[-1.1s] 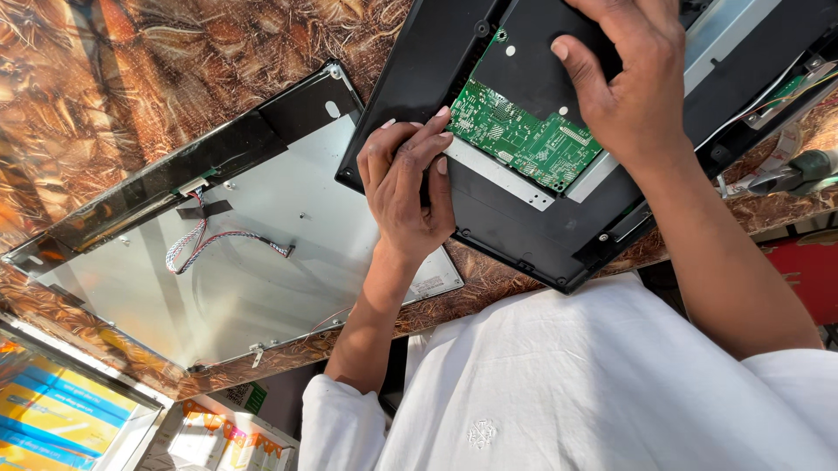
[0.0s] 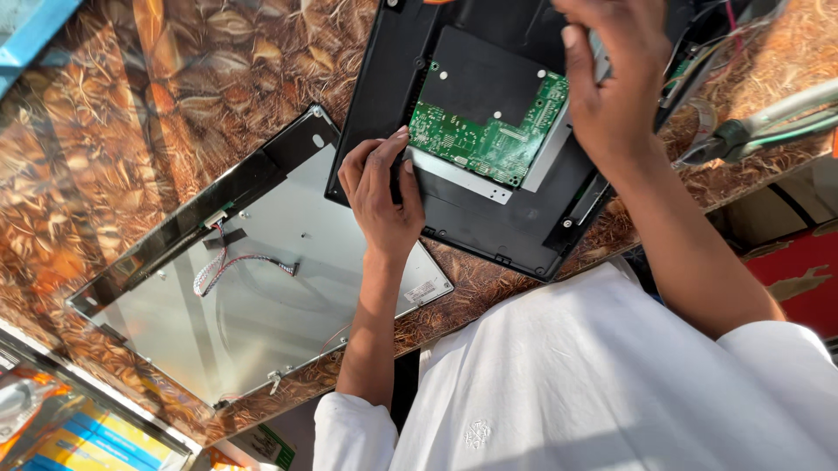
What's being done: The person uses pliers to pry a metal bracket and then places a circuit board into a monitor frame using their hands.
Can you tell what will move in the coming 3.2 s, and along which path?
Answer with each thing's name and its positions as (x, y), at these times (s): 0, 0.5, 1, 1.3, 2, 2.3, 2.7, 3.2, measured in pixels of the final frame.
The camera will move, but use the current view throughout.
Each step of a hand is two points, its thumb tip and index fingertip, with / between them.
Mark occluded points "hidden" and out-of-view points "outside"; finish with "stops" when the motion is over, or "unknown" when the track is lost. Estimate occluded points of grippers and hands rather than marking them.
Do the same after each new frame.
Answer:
left hand: (403, 161)/(407, 137) (472, 159)/(414, 110) (480, 164)/(420, 100) (481, 166)/(421, 99) (457, 191)/(437, 150) (470, 191)/(449, 157) (465, 199)/(454, 172) (464, 198)/(452, 174)
right hand: (571, 27)/(558, 4) (578, 158)/(611, 117) (561, 166)/(578, 118) (556, 167)/(574, 123) (582, 221)/(595, 192) (532, 217)/(547, 177) (488, 101)/(509, 42) (484, 94)/(505, 48)

